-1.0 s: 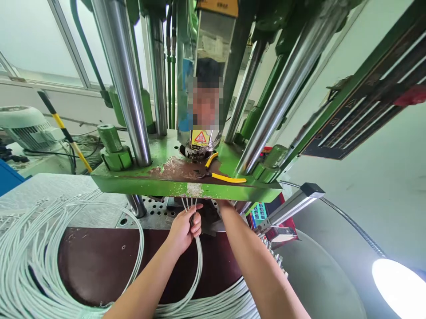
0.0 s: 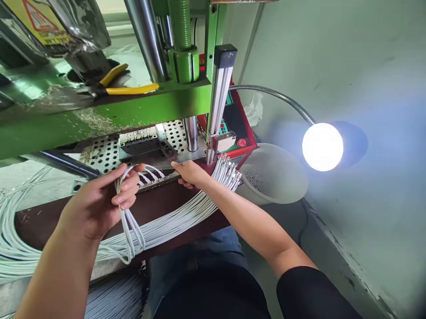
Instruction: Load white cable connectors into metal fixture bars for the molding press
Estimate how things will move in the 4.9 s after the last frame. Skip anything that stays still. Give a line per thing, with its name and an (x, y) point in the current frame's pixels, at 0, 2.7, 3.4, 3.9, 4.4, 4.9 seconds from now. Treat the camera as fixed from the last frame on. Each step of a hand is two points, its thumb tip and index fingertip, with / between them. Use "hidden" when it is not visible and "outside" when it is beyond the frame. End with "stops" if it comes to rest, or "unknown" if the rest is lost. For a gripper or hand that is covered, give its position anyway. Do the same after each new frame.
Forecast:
bunch of white cables with molded white plugs: (125, 206) hidden hidden (122, 234) hidden hidden
right hand: (171, 163)/(175, 173) (177, 183)/(172, 178) (185, 201)/(184, 210) (199, 208)/(186, 208) (168, 206)/(169, 205) (175, 184)/(169, 183)

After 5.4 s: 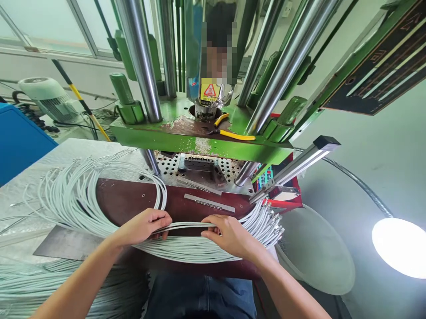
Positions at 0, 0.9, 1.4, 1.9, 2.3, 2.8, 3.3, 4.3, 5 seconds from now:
flat metal fixture bar: (209, 203) (209, 203) (209, 203) (209, 203) (209, 203) (207, 201) (208, 195) (214, 211) (227, 211)
bunch of white cables with bare metal connectors: (188, 226) (190, 235) (206, 250) (238, 282) (250, 282) (227, 260) (216, 258) (230, 251) (237, 248)
left hand: (176, 222)/(167, 238) (173, 237)/(164, 247) (202, 255)/(195, 265) (256, 292)/(251, 317) (252, 266)/(257, 287) (235, 244)/(235, 245) (223, 233)/(222, 239) (239, 228)/(235, 241) (235, 228)/(235, 231)
right hand: (203, 233)/(200, 227) (211, 237)/(212, 242) (216, 260)/(216, 247) (220, 259)/(220, 255) (233, 240)/(218, 250) (211, 206)/(208, 203) (207, 203)/(206, 194) (216, 212)/(205, 204) (223, 209)/(212, 202)

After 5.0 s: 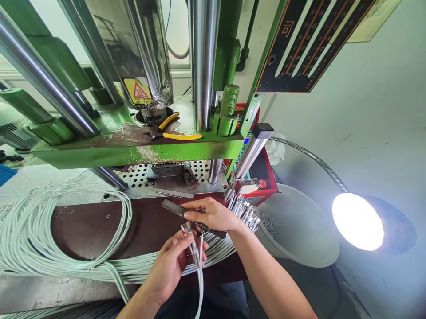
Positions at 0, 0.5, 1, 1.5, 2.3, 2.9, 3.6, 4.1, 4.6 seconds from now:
bunch of white cables with bare metal connectors: (198, 260) (201, 263) (201, 268) (195, 271) stops
left hand: (195, 237)/(198, 240) (200, 243)/(200, 244) (202, 247)/(201, 254) (195, 235)/(196, 238) (196, 232)/(192, 246) (195, 229)/(196, 238) (188, 230)/(190, 233) (191, 229)/(186, 239) (191, 226)/(184, 237)
right hand: (183, 219)/(177, 211) (185, 223)/(177, 209) (187, 232)/(179, 211) (187, 218)/(180, 217) (183, 219)/(174, 214) (184, 214)/(176, 208) (186, 211)/(178, 208) (185, 214)/(177, 209) (185, 216)/(175, 210)

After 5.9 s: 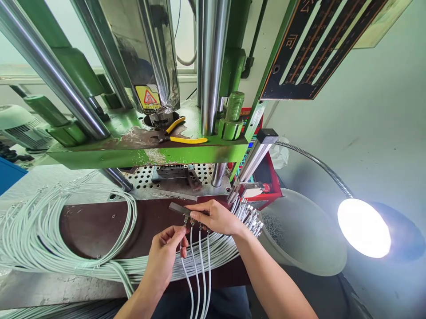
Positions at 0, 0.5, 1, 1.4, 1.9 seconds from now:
flat metal fixture bar: (196, 217) (196, 218) (197, 221) (199, 211) (188, 223)
bunch of white cables with bare metal connectors: (198, 269) (197, 271) (200, 271) (206, 267) (190, 281)
left hand: (188, 228)/(187, 241) (187, 229)/(182, 243) (192, 226)/(186, 240) (216, 273)/(225, 284) (195, 310)/(205, 313)
right hand: (190, 216)/(184, 209) (190, 218)/(182, 211) (192, 221)/(182, 215) (195, 212)/(187, 205) (186, 227)/(178, 221)

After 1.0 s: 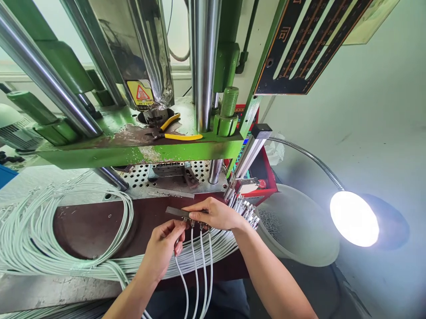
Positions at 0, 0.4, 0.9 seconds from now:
flat metal fixture bar: (194, 218) (195, 208) (185, 221)
bunch of white cables with bare metal connectors: (198, 268) (203, 263) (187, 277)
left hand: (189, 224)/(183, 238) (213, 269)/(222, 279) (193, 305)/(203, 308)
right hand: (189, 218)/(179, 213) (191, 209)/(184, 203) (183, 224)/(175, 218)

